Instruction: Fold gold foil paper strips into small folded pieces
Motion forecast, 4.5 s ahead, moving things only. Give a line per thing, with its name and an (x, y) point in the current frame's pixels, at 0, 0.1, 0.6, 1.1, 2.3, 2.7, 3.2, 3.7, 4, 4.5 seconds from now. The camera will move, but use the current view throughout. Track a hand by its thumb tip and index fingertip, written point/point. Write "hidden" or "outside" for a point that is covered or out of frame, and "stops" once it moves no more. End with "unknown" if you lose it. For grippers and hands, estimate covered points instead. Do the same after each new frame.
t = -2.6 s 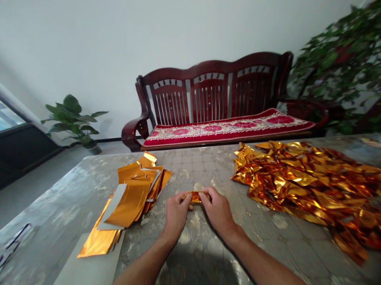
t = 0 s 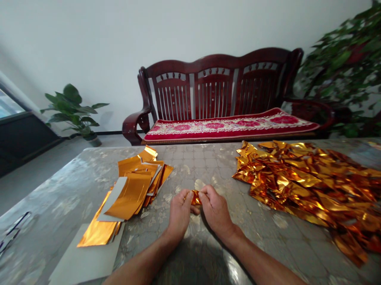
folded gold foil piece: (196, 197) (196, 197) (194, 189) (195, 189) (195, 192) (196, 191) (196, 194) (195, 197) (197, 196) (202, 189)
left hand: (195, 191)/(196, 200) (195, 190)/(196, 199) (191, 185)/(193, 188) (193, 186)/(194, 194) (195, 191)/(194, 194) (195, 193)/(194, 194) (193, 193)/(194, 196) (191, 193)/(193, 197) (193, 193)/(193, 197) (190, 191)/(194, 188)
right hand: (201, 192)/(200, 198) (201, 191)/(201, 199) (211, 184)/(203, 184) (203, 188)/(198, 186) (200, 191)/(196, 192) (201, 192)/(197, 194) (200, 193)/(198, 197) (201, 195)/(196, 198) (200, 196)/(196, 196) (210, 182)/(208, 188)

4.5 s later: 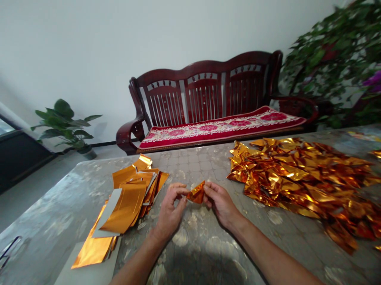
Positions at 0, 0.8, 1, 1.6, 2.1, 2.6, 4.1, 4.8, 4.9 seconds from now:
folded gold foil piece: (196, 193) (193, 190) (192, 190) (192, 196) (192, 196) (190, 196) (192, 194) (191, 198) (190, 198)
left hand: (184, 197)/(188, 194) (189, 195)/(186, 198) (186, 194)/(184, 197) (187, 199)/(188, 204) (189, 198)/(190, 199) (188, 201)/(190, 201) (185, 194)/(189, 192) (190, 195)/(188, 200) (190, 195)/(188, 200)
right hand: (203, 185)/(203, 192) (200, 186)/(200, 191) (199, 188)/(199, 190) (194, 198)/(190, 192) (195, 195)/(191, 194) (195, 199)/(193, 201) (200, 192)/(194, 190) (197, 195)/(191, 196) (197, 196)/(191, 196)

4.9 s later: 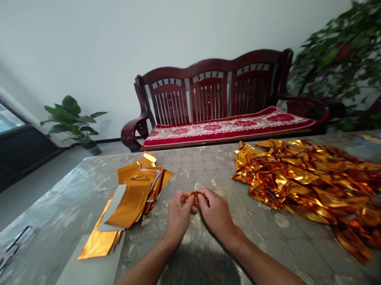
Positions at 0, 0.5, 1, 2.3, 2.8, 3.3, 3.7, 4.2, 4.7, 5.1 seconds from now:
folded gold foil piece: (195, 197) (194, 197) (193, 198) (194, 196) (216, 175) hidden hidden hidden hidden hidden
gold foil sheet with white back: (129, 205) (129, 205) (129, 205) (129, 205) (129, 205) (129, 205) (129, 205) (132, 204) (137, 200) (166, 201)
left hand: (195, 194)/(193, 199) (193, 194)/(192, 198) (193, 197)/(191, 201) (188, 191)/(189, 185) (175, 189)/(175, 181) (186, 192)/(186, 185) (182, 203)/(187, 200) (140, 195)/(136, 190) (135, 195)/(136, 197) (166, 199)/(166, 204)
right hand: (202, 195)/(195, 195) (202, 197)/(193, 193) (199, 199)/(192, 193) (204, 194)/(196, 184) (229, 179)/(224, 168) (279, 165)/(278, 154) (309, 160)/(317, 152) (234, 174)/(228, 168) (221, 187)/(214, 182) (214, 192)/(208, 178)

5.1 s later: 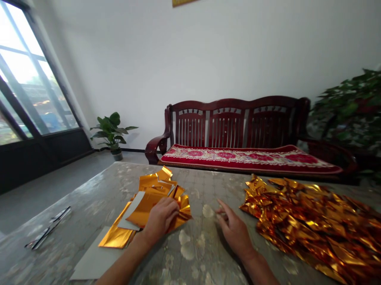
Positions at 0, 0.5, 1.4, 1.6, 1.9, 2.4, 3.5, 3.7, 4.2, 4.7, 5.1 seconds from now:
gold foil sheet with white back: (178, 211) (206, 207) (210, 208) stops
left hand: (178, 210)/(178, 215) (205, 220)/(206, 213) (201, 217)/(199, 222) (200, 216)/(197, 221) (200, 216)/(196, 221) (199, 216)/(196, 221) (198, 216)/(200, 211) (201, 221)/(204, 222) (200, 230)/(202, 223) (199, 231)/(200, 228) (201, 232)/(202, 234)
right hand: (221, 216)/(217, 201) (223, 216)/(216, 214) (218, 220)/(217, 226) (219, 221)/(219, 225) (220, 222)/(220, 225) (218, 220)/(221, 224) (218, 218)/(218, 215) (211, 222)/(209, 221) (217, 225)/(213, 226) (226, 221)/(220, 226) (228, 219)/(222, 224)

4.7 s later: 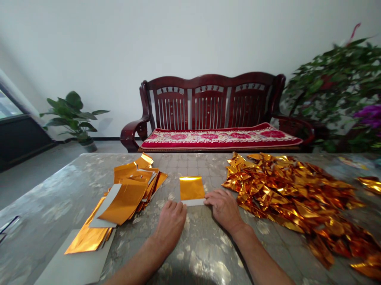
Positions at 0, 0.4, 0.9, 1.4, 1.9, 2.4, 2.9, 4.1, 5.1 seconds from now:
gold foil sheet with white back: (192, 191) (192, 192) (192, 192) (191, 192) (191, 192) (191, 192) (185, 193) (198, 192) (195, 193)
left hand: (184, 214)/(185, 210) (186, 214)/(187, 216) (184, 213)/(187, 214) (184, 212)/(187, 214) (183, 211)/(187, 213) (183, 212)/(187, 213) (188, 217)/(192, 215) (190, 204)/(190, 204) (185, 198)/(181, 204)
right hand: (210, 200)/(204, 205) (212, 198)/(206, 203) (211, 198)/(206, 203) (211, 197)/(206, 202) (211, 197)/(206, 202) (212, 199)/(206, 202) (205, 196)/(207, 193) (197, 203)/(196, 205) (204, 199)/(203, 201)

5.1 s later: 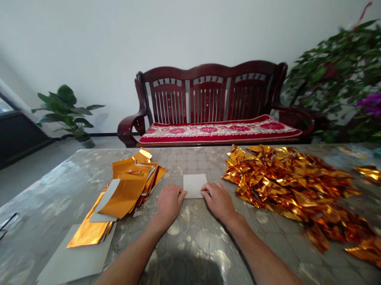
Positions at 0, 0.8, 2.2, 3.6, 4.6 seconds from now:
gold foil sheet with white back: (195, 186) (193, 187) (192, 187) (185, 192) (186, 191)
left hand: (184, 191)/(181, 197) (185, 191)/(181, 198) (184, 193)/(186, 187) (192, 212)/(197, 207) (190, 194)/(187, 184)
right hand: (203, 191)/(203, 193) (202, 190)/(203, 192) (202, 190)/(204, 191) (199, 192)/(202, 188) (195, 196)/(192, 199)

